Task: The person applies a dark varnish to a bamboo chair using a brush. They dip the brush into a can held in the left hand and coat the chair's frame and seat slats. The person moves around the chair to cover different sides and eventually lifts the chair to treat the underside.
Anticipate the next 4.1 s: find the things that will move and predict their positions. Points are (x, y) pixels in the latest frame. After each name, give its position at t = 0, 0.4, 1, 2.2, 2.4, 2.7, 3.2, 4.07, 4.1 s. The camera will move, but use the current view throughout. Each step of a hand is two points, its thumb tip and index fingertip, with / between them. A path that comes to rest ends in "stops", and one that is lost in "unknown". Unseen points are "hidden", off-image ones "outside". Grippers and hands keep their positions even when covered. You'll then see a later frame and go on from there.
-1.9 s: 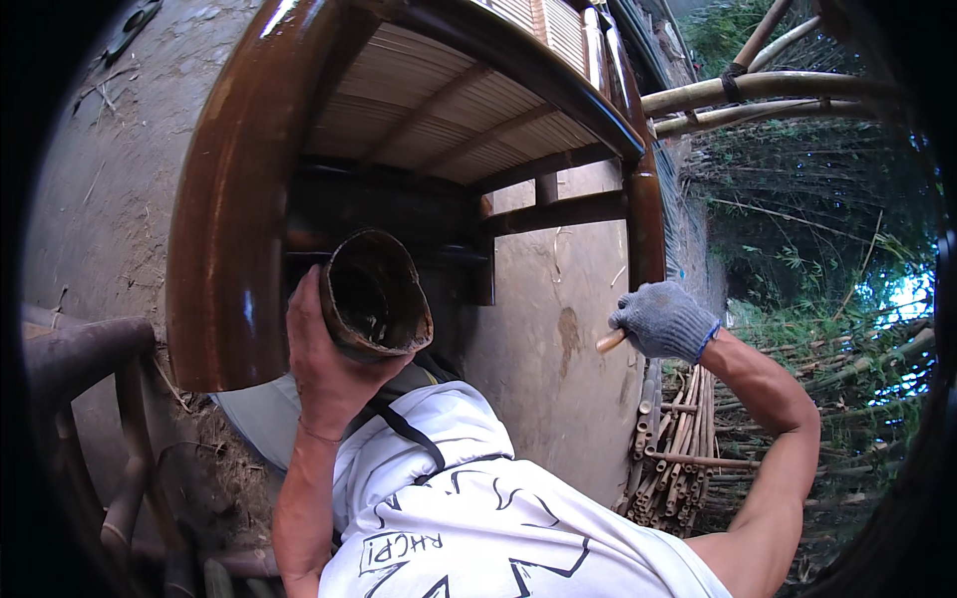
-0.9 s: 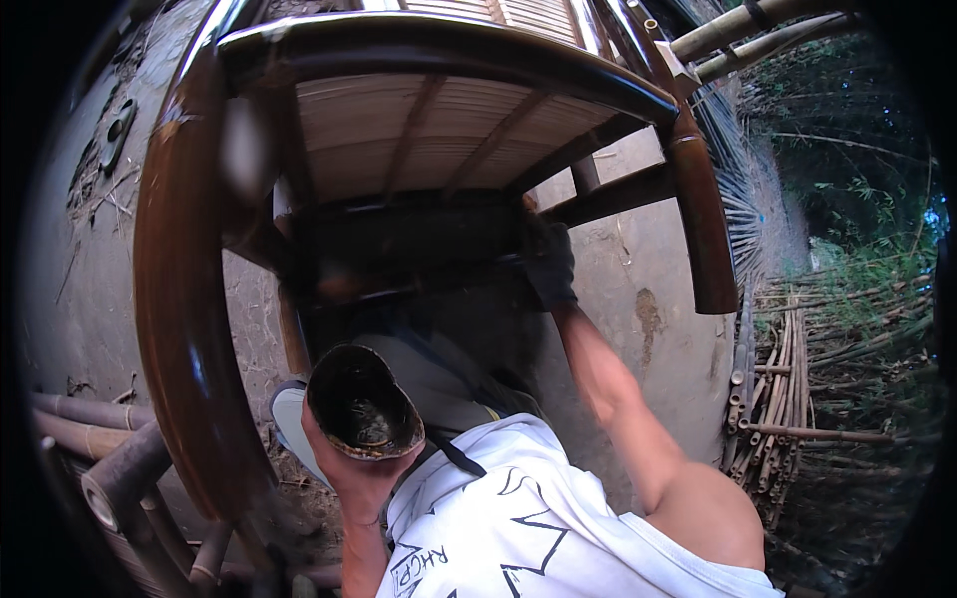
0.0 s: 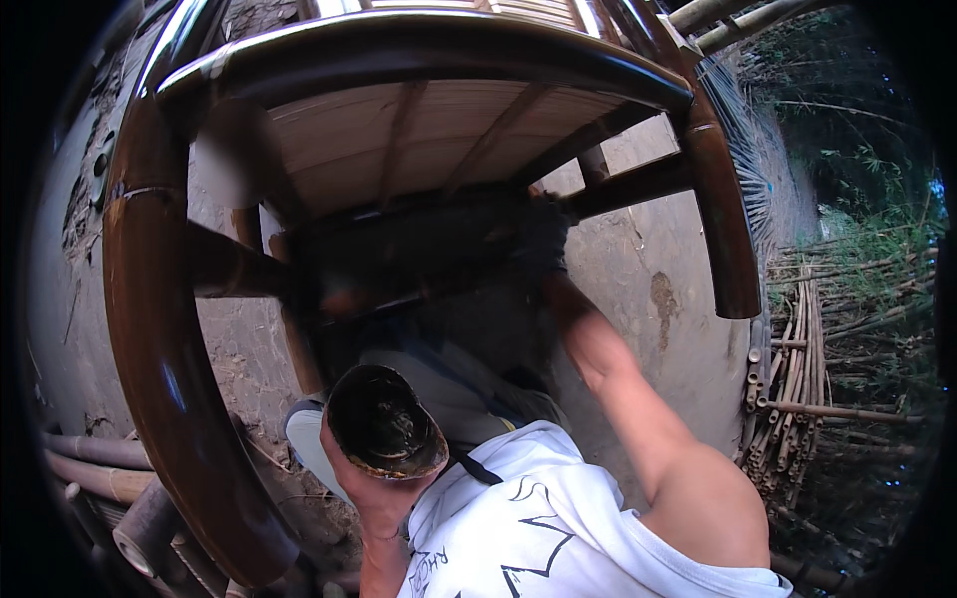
open varnish can: (384, 425) (389, 422) (386, 433) (394, 428) (390, 429) (386, 432) (406, 429) (424, 462) (423, 461)
wooden-handled paintbrush: (540, 197) (599, 202) (579, 150) (603, 153) (568, 213) (539, 187) (579, 240) (620, 235) (625, 233)
left hand: (441, 463)/(337, 406) (447, 462)/(347, 406) (448, 466)/(355, 415) (456, 469)/(363, 407) (455, 470)/(359, 411) (447, 475)/(351, 424) (461, 469)/(367, 417) (477, 499)/(379, 439) (476, 500)/(379, 441)
right hand: (526, 215)/(529, 216) (592, 230)/(592, 218) (555, 181)/(556, 164) (584, 168)/(590, 161) (552, 231)/(556, 219) (518, 201)/(525, 190) (587, 239)/(583, 236) (635, 246)/(625, 232) (641, 240)/(630, 226)

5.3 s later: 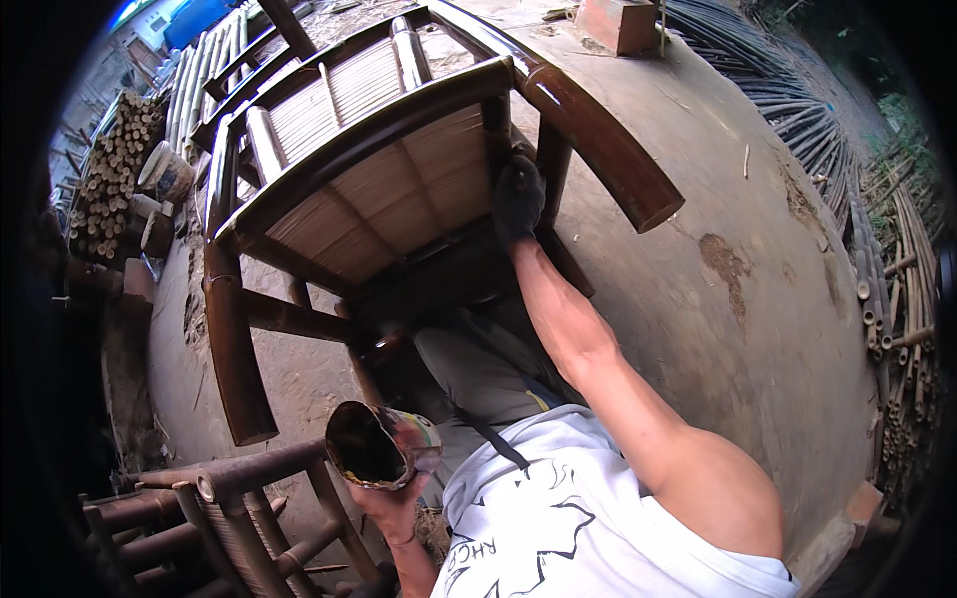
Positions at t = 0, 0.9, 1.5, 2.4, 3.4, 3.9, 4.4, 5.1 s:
open varnish can: (381, 446) (385, 465) (340, 441) hidden outside hidden hidden hidden
wooden-handled paintbrush: (520, 152) (258, 253) (429, 105) hidden hidden hidden hidden hidden
bamboo chair with slatted seat: (396, 217) (396, 217) (396, 217) (396, 217) (387, 190) (356, 136) (316, 71) (351, 106)
left hand: (432, 471)/(365, 431) (440, 486)/(366, 460) (437, 479)/(312, 431) unknown
right hand: (515, 170)/(520, 162) (261, 260)/(251, 255) (408, 121)/(401, 84) unknown

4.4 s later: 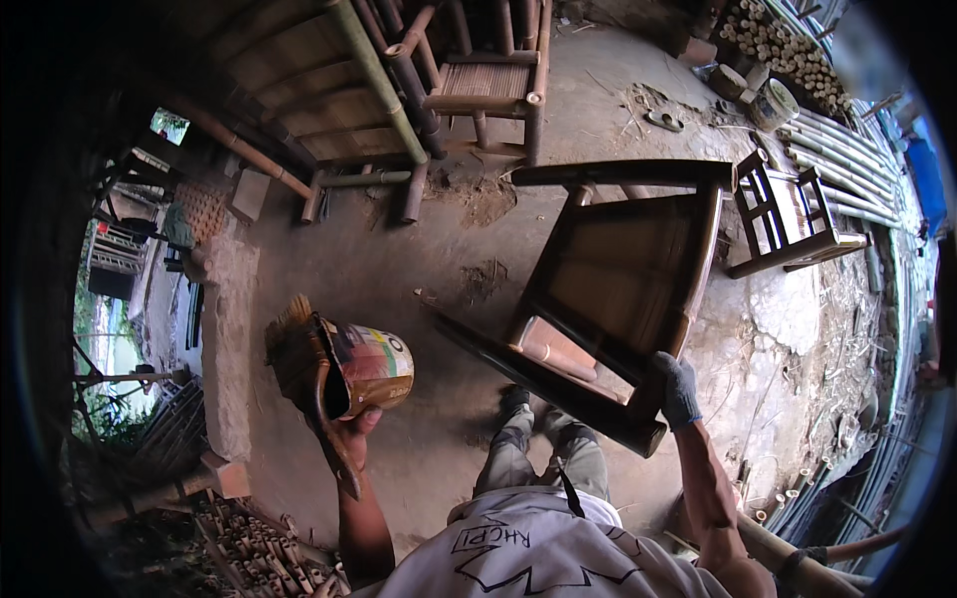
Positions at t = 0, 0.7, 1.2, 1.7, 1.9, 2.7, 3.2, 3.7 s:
open varnish can: (359, 369) (293, 430) (303, 435) (362, 427) (395, 434) (325, 415) (285, 420) (281, 396)
wooden-handled paintbrush: (308, 381) (264, 432) (287, 431) (343, 419) (368, 439) (499, 400) (487, 238) (488, 237)
bamboo chair with slatted seat: (606, 284) (532, 295) (504, 299) (449, 328) stops
left hand: (366, 410)/(344, 373) (295, 463)/(270, 419) (261, 431)/(295, 415) (393, 456)/(355, 397) (410, 474)/(377, 407) (288, 401)/(322, 391) (309, 445)/(270, 419) (301, 423)/(272, 398)
right hand: (658, 357)/(658, 355) (476, 328)/(506, 332) (439, 310)/(472, 302) (357, 474)/(326, 458) (397, 486)/(386, 469) (511, 404)/(514, 381) (473, 242)/(471, 231) (485, 230)/(486, 233)

